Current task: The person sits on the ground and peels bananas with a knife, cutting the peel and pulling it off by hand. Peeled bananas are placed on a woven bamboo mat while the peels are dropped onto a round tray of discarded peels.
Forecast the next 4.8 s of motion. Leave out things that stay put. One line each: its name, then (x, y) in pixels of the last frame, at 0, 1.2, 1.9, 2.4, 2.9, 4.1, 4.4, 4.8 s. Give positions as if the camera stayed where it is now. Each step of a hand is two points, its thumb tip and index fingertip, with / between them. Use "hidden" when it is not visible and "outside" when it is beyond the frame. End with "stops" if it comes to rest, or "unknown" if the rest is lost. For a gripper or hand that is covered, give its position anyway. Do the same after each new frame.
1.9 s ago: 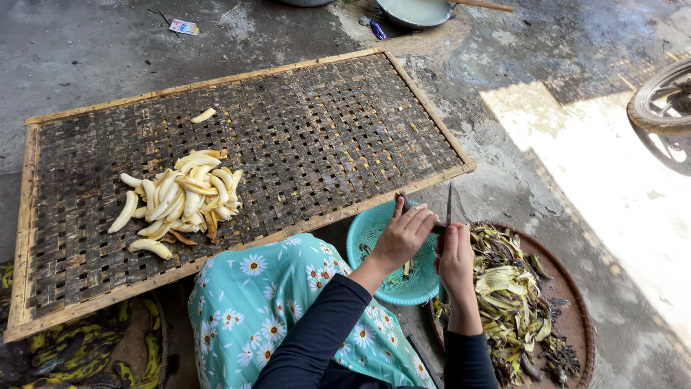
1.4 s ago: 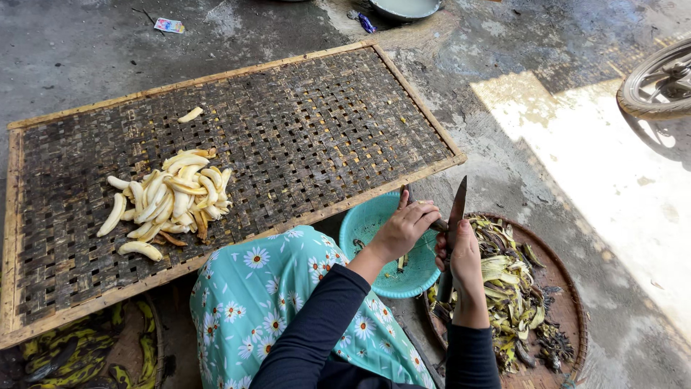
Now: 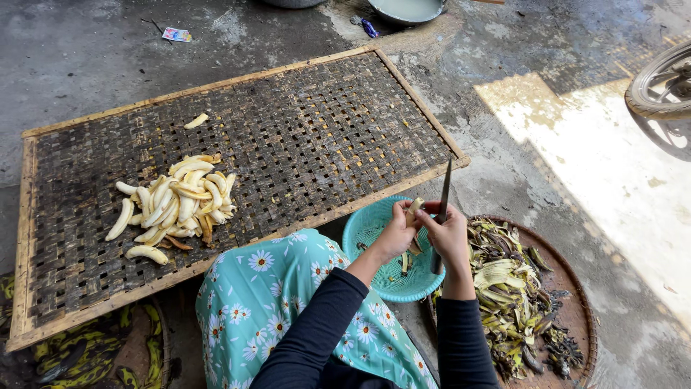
kitchen knife: (442, 214) (509, 270) (393, 241) (384, 240) (381, 234) (402, 191) (404, 204) (408, 192)
dark-skinned banana: (415, 213) (395, 195) (372, 209) (372, 211) (375, 217) (274, 175) (216, 172) (219, 167)
left hand: (417, 224)/(413, 207) (402, 210)/(397, 193) (353, 184)/(365, 184) (356, 186)/(370, 181) (361, 189)/(371, 190) (264, 153)/(250, 152) (221, 184)/(200, 175) outside
right hand: (419, 211)/(423, 207) (509, 245)/(523, 244) (396, 248)/(395, 222) (383, 249)/(382, 224) (382, 239)/(382, 215) (401, 199)/(417, 175) (405, 212)/(420, 195) (410, 204)/(422, 189)

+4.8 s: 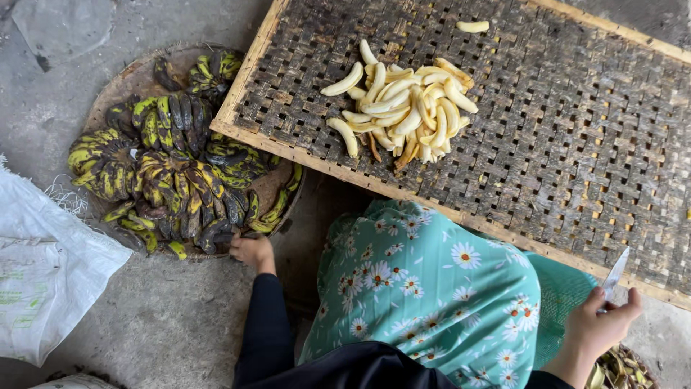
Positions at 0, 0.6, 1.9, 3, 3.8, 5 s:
kitchen knife: (611, 283) (627, 291) (605, 274) (566, 201) (590, 171) (574, 168)
bunch of green bananas: (270, 214) (270, 214) (282, 191) (534, 187) (543, 182) (543, 182)
left hand: (261, 233)/(236, 229) (251, 229)/(234, 224) (294, 208)/(264, 190) (554, 168)/(507, 137) (280, 184)/(256, 202) (305, 159)/(282, 151)
right hand: (599, 294)/(633, 297) (613, 301)/(649, 306) (594, 284)/(619, 290) (553, 158)/(565, 159) (576, 161)/(606, 148) (558, 163)/(580, 154)

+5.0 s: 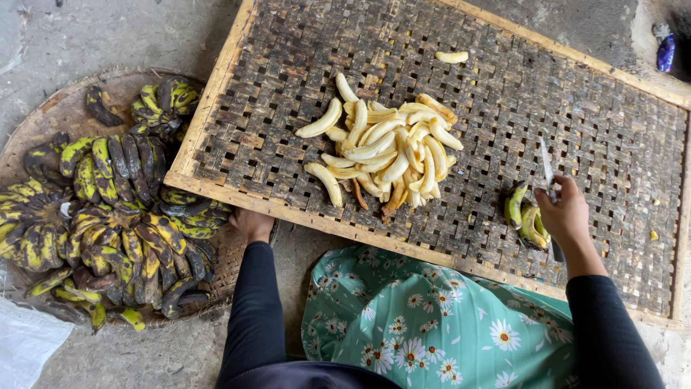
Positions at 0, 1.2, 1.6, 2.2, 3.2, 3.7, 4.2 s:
kitchen knife: (552, 197) (585, 239) (582, 210) (582, 203) (565, 199) (585, 221) (600, 225)
blackened banana: hidden hidden hidden (176, 295) (154, 335) (332, 184) (510, 198)
curved black-green banana: hidden hidden hidden hidden (182, 325) (336, 207) (545, 257)
left hand: (278, 195)/(250, 187) (521, 193)/(500, 170) (189, 288)/(154, 295) (197, 269)/(185, 299) (175, 317)/(168, 311) (361, 223)/(355, 207) (416, 273)/(414, 260)
right hand: (537, 192)/(556, 182) (577, 204)/(600, 195) (565, 198)/(585, 189) (561, 194)/(584, 183) (548, 196)/(569, 188) (571, 209)/(587, 197) (584, 221)/(606, 209)

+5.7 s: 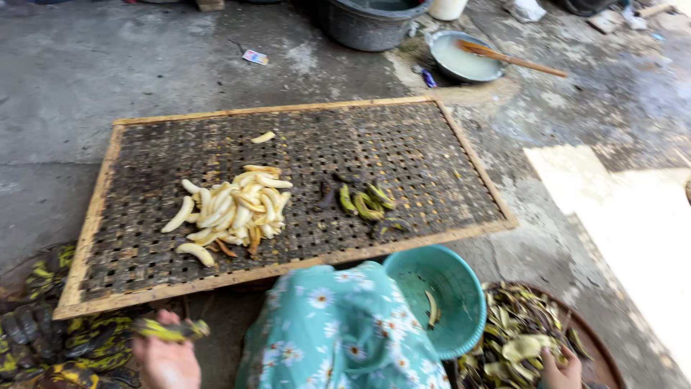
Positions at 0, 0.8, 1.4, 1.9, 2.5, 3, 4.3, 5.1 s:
kitchen knife: (564, 340) (483, 308) (501, 317) (528, 382) (496, 330) (534, 326) (508, 357) (513, 339)
mottled yellow-green banana: (171, 328) (463, 293) (494, 298) (464, 269) (467, 281) (488, 313) (494, 315) (500, 318)
left hand: (145, 329)/(144, 316) (465, 303)/(470, 281) (493, 302)/(507, 294) (466, 271)/(469, 262) (469, 282)/(469, 280) (485, 316)/(499, 311) (492, 313)/(501, 305) (500, 325)/(502, 315)
right hand: (546, 337)/(566, 337) (484, 326)/(501, 302) (511, 310)/(508, 303) (546, 368)/(552, 374) (493, 328)/(518, 306) (533, 325)/(536, 305) (514, 325)/(513, 303) (512, 323)/(520, 317)

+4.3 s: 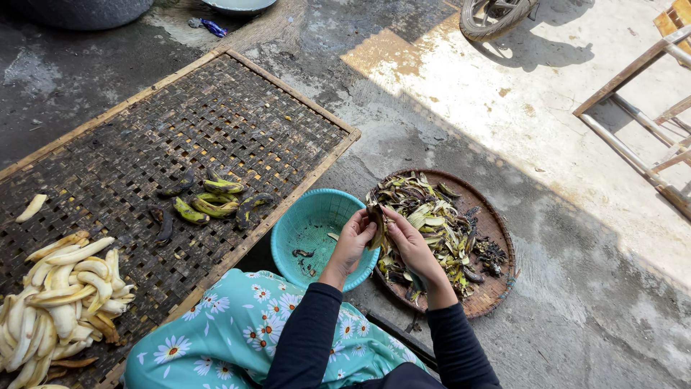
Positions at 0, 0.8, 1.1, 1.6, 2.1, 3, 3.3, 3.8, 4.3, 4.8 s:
kitchen knife: (399, 251) (400, 231) (391, 212) (397, 227) (398, 228) (407, 220) (403, 225) (433, 220) (411, 209) (407, 222)
left hand: (375, 222)/(379, 211) (387, 227)/(385, 217) (384, 226)/(381, 214) (362, 216)/(368, 209) (381, 223)/(373, 209) (377, 221)/(378, 211) (382, 220)/(383, 215) (372, 219)/(375, 212) stops
right hand: (390, 224)/(382, 206) (392, 220)/(396, 210) (389, 219)/(392, 215) (387, 222)/(386, 215) (387, 221)/(388, 226) (394, 213)/(394, 217) (390, 218)/(390, 222) (418, 219)/(429, 200) (404, 218)/(407, 217) (390, 217)/(388, 212)

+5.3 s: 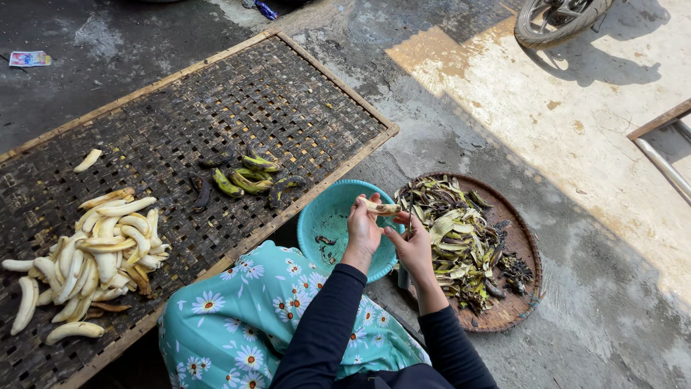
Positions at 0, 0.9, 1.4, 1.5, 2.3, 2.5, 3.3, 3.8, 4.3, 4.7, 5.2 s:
kitchen knife: (407, 236) (483, 237) (366, 230) (365, 230) (365, 225) (355, 223) (312, 214) (340, 203) (400, 209) (414, 203) (403, 205)
blackened banana: (201, 192) (201, 192) (201, 192) (201, 192) (201, 192) (201, 192) (201, 192) (193, 185) (278, 128) (374, 197) (379, 199)
mottled yellow-green banana: (380, 207) (366, 212) (354, 217) (354, 217) (357, 217) (349, 212) (108, 198) hidden hidden hidden hidden
left hand: (358, 197)/(366, 194) (349, 196)/(356, 191) (337, 194)/(347, 189) (336, 193)/(346, 187) (344, 198)/(354, 194) (333, 191)/(348, 187) (157, 200)/(111, 180) (213, 186)/(192, 182) (295, 133)/(291, 124) (391, 206)/(387, 188) (385, 213)/(390, 199)
right hand: (387, 229)/(396, 214) (464, 239)/(482, 232) (376, 248)/(369, 224) (373, 247)/(364, 224) (360, 226)/(357, 203) (355, 218)/(352, 195) (298, 211)/(297, 203) (324, 202)/(326, 191) (402, 204)/(397, 187) (412, 208)/(421, 179) (404, 204)/(400, 202)

